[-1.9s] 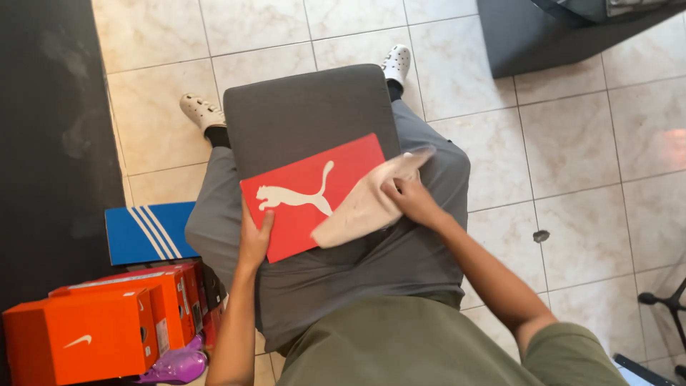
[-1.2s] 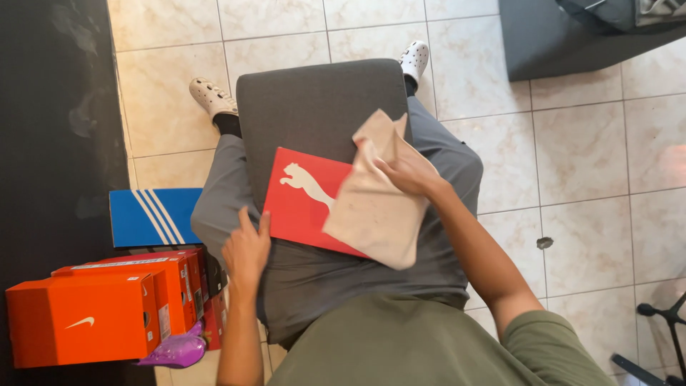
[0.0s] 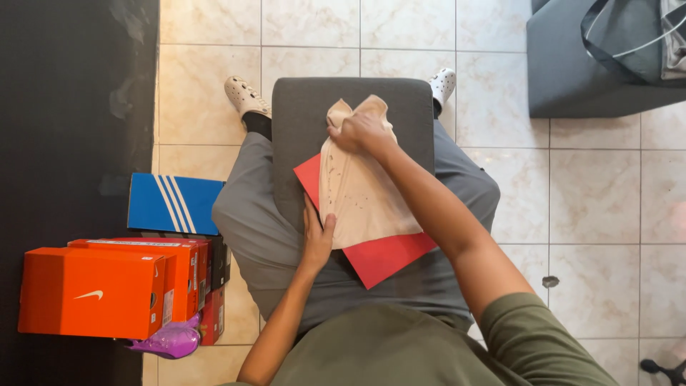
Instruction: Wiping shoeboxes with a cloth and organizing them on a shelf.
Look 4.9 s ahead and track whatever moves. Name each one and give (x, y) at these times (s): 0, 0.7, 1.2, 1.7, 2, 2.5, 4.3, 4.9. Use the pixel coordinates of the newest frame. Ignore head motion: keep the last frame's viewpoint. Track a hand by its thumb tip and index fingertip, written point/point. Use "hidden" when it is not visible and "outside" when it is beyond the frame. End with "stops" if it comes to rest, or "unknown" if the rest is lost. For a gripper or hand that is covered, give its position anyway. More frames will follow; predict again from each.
red Puma shoebox: (364, 212) (361, 206) (377, 212) (350, 189) (339, 193) (359, 191) (331, 201) (334, 198)
beige cloth: (364, 177) (392, 223) (362, 225) (409, 217) (385, 165) (412, 181) (306, 201) (318, 224)
left hand: (332, 215)/(306, 194) (281, 190)/(286, 171) (376, 143)/(390, 122) (353, 147)/(352, 140) (309, 162)/(297, 167) (329, 201)/(322, 174) (263, 238)/(241, 200) (252, 224)/(246, 195)
right hand: (325, 129)/(350, 136) (379, 253)/(371, 228) (324, 234)/(319, 212) (419, 178)/(439, 160) (357, 144)/(359, 116) (397, 166)/(423, 143) (266, 199)/(255, 170) (279, 263)/(280, 255)

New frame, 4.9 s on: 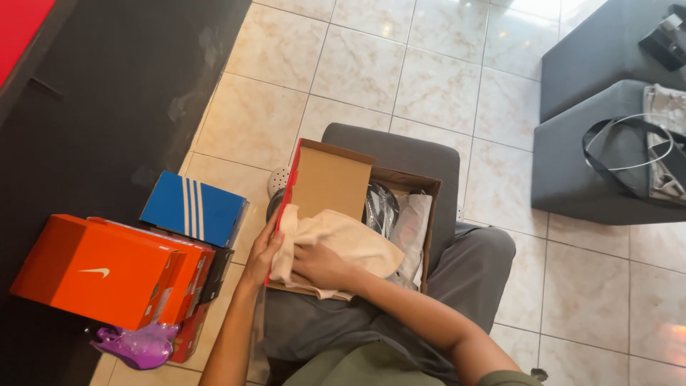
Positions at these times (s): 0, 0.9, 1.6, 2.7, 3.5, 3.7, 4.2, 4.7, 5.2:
red Puma shoebox: (359, 225) (356, 225) (354, 224) (351, 213) stops
beige cloth: (334, 249) (333, 261) (345, 197) (328, 196) (328, 188) (346, 191) (362, 249) (340, 254) (332, 260)
left hand: (281, 230)/(280, 205) (278, 229)/(279, 206) (275, 230)/(275, 205) (269, 233)/(266, 209) (269, 232)/(268, 208) (269, 233)/(268, 208) (273, 234)/(271, 207) (271, 236)/(268, 212) (268, 239)/(267, 216)
right hand: (289, 278)/(292, 270) (284, 288)/(283, 288) (309, 188)/(310, 172) (278, 184)/(283, 172) (295, 172)/(294, 162) (320, 176)/(319, 164) (342, 269)/(338, 263) (310, 304)/(301, 292) (291, 290)/(290, 276)

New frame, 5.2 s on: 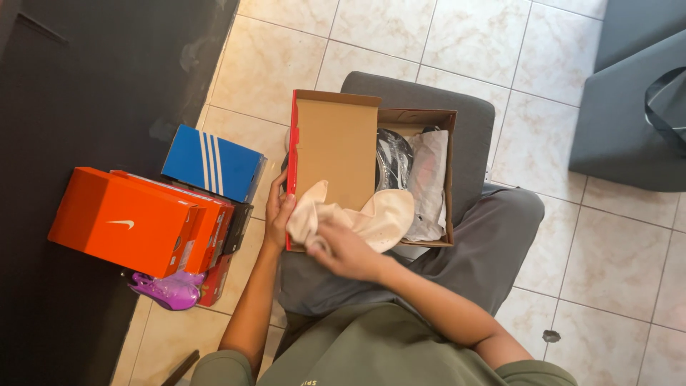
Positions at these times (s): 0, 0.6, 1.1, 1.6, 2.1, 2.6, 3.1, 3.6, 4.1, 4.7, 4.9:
beige cloth: (352, 221) (345, 227) (343, 230) (345, 228) (355, 194) (330, 172) (361, 126) (362, 153) (347, 127) (348, 114) (367, 125)
right hand: (309, 250)/(308, 236) (299, 265)/(305, 260) (301, 273)/(302, 259) (298, 267)/(297, 244) (362, 181)/(371, 171) (313, 209)/(295, 193) (337, 141)/(329, 115) (338, 186)/(326, 166) (309, 130)/(303, 112) (327, 127)/(307, 96) (341, 139)/(336, 108)

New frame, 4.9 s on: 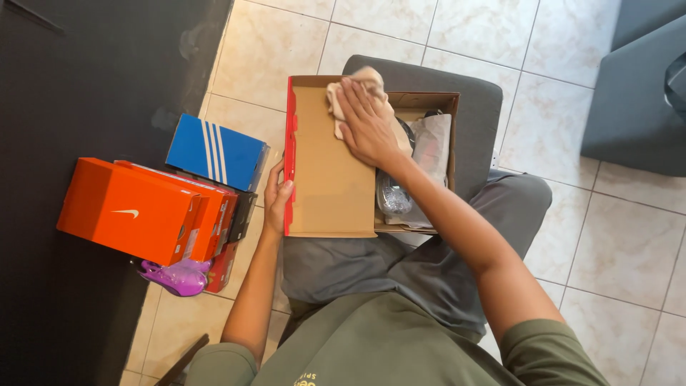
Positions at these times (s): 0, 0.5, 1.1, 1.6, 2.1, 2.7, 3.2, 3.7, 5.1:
red Puma shoebox: (373, 159) (372, 157) (374, 156) (371, 159) (384, 158) (416, 156) (416, 160) (417, 157) (432, 170)
beige cloth: (367, 107) (375, 130) (352, 209) (337, 139) (470, 169) (413, 192) (426, 110) (421, 182) (420, 99)
left hand: (287, 179)/(286, 153) (287, 179)/(286, 152) (285, 180)/(285, 156) (281, 178)/(285, 155) (310, 197)/(309, 160) (361, 184)/(366, 164) (373, 191)/(364, 162) (378, 190)/(371, 163) (381, 230)/(392, 195)
right hand: (340, 123)/(334, 90) (349, 143)/(348, 109) (320, 229)/(308, 220) (306, 140)/(295, 132) (441, 166)/(429, 165) (380, 215)/(391, 203) (404, 126)/(417, 95) (402, 210)/(421, 207) (370, 102)/(395, 110)

